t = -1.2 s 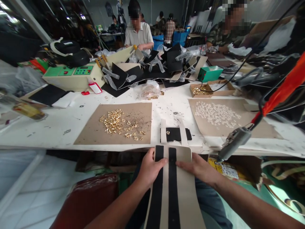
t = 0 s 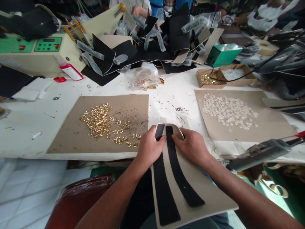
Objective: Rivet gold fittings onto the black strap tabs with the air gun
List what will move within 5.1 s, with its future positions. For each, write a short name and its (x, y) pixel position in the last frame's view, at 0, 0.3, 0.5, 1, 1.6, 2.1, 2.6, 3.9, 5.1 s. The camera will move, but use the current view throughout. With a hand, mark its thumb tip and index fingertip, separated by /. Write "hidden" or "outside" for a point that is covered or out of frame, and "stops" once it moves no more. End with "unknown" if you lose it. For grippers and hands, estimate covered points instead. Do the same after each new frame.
black and beige bag panel with straps: (180, 178) (180, 178) (177, 177) (176, 169) (173, 167) (173, 170) (174, 172) (173, 168) (172, 179)
gray hanging air gun: (260, 154) (260, 154) (260, 154) (260, 154) (260, 154) (260, 154) (260, 154) (277, 152) (188, 114)
small metal backing plate: hidden hidden hidden hidden (224, 121) (217, 127) (171, 137) stops
left hand: (164, 136)/(163, 132) (164, 136)/(163, 132) (162, 135)/(160, 121) (169, 139)/(170, 131) (168, 138)/(169, 132) (169, 141)/(169, 133) (170, 143)/(168, 134) (169, 142)/(170, 137) (171, 143)/(170, 138)
right hand: (174, 135)/(180, 141) (174, 135)/(179, 140) (174, 135)/(179, 139) (178, 133)/(179, 131) (226, 124)/(223, 121) (219, 127)/(219, 129) (176, 137)/(176, 141) (252, 147)/(248, 145) (159, 128)/(168, 129)

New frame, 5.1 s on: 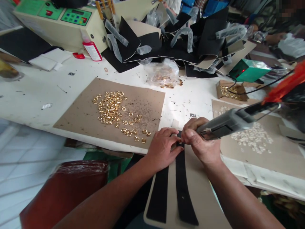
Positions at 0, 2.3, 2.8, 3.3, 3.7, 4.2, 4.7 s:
black and beige bag panel with straps: (179, 186) outside outside (146, 202) (152, 198) (159, 198) (164, 202)
gray hanging air gun: (224, 125) (272, 184) stops
gold ring fitting: hidden hidden (144, 138) (177, 139) (175, 139) (181, 141) (180, 141)
left hand: (183, 147)/(183, 143) outside outside/(130, 207) (130, 203)/(143, 187) (138, 199)/(147, 185) (148, 202)/(153, 191) (153, 205)/(157, 195)
right hand: (185, 131)/(191, 134) (259, 204)/(249, 189) (147, 139)/(144, 138) (179, 138)/(179, 140) (176, 140)/(174, 141) (186, 144)/(184, 142) (183, 142)/(180, 143)

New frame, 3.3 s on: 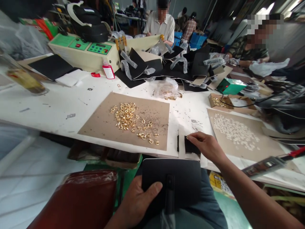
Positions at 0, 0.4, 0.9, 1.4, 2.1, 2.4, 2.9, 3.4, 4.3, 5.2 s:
black and beige bag panel with straps: (172, 183) (175, 182) (181, 180) (186, 181) (186, 181) (184, 180) (179, 170) (226, 211) (196, 173) (195, 175)
left hand: (161, 183)/(166, 175) (165, 181)/(168, 174) (175, 179)/(174, 178) (180, 180)/(178, 179) (181, 181)/(179, 181) (179, 180)/(177, 178) (177, 173)/(172, 167) (226, 212)/(201, 168) (188, 140)/(186, 133) (184, 140)/(182, 123)
right hand: (188, 135)/(187, 138) (185, 138)/(183, 140) (193, 141)/(191, 140) (191, 140)/(188, 141) (191, 139)/(188, 139) (190, 141)/(187, 142) (204, 143)/(199, 138) (224, 189)/(205, 177) (195, 142)/(196, 147) (193, 141)/(193, 144)

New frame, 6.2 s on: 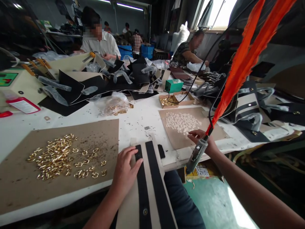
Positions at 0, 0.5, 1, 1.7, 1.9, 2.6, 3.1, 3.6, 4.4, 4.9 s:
black and beige bag panel with straps: (147, 190) (147, 194) (148, 197) (147, 203) (147, 201) (148, 200) (144, 206) (143, 206) (140, 203) (141, 201)
gray hanging air gun: (197, 155) (197, 155) (197, 155) (197, 155) (197, 155) (189, 148) (144, 134) (142, 133) (141, 134) (134, 138)
small metal backing plate: hidden (184, 134) (168, 142) (138, 157) stops
left hand: (140, 157)/(138, 152) (140, 160)/(138, 153) (141, 162)/(138, 156) (141, 163)/(138, 157) (141, 163)/(138, 157) (142, 162)/(140, 158) (142, 163)/(139, 158) (142, 163)/(139, 159) (140, 161)/(140, 156) (140, 161)/(139, 154)
right hand: (190, 135)/(189, 134) (185, 133)/(187, 136) (171, 164)/(172, 163) (139, 156)/(142, 157) (150, 162)/(153, 158) (175, 153)/(176, 147) (129, 144)/(135, 142) (126, 142)/(133, 142) (123, 148)/(129, 147) (118, 155)/(121, 155)

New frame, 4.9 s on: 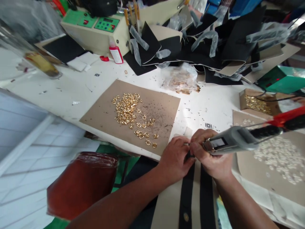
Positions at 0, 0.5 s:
black and beige bag panel with straps: (187, 197) (190, 190)
gray hanging air gun: (229, 141) outside
right hand: (191, 145)/(197, 148) (283, 185)/(274, 181)

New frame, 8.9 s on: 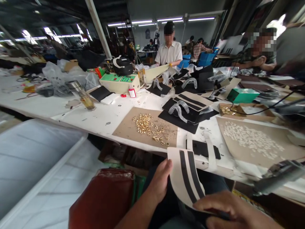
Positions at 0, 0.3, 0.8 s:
black and beige bag panel with straps: (186, 178) (190, 192) (194, 198)
left hand: (173, 159)/(181, 156) (180, 176)/(183, 177) (182, 185)/(188, 190)
right hand: outside/(197, 213) (173, 145)/(172, 142) (171, 144)/(169, 144)

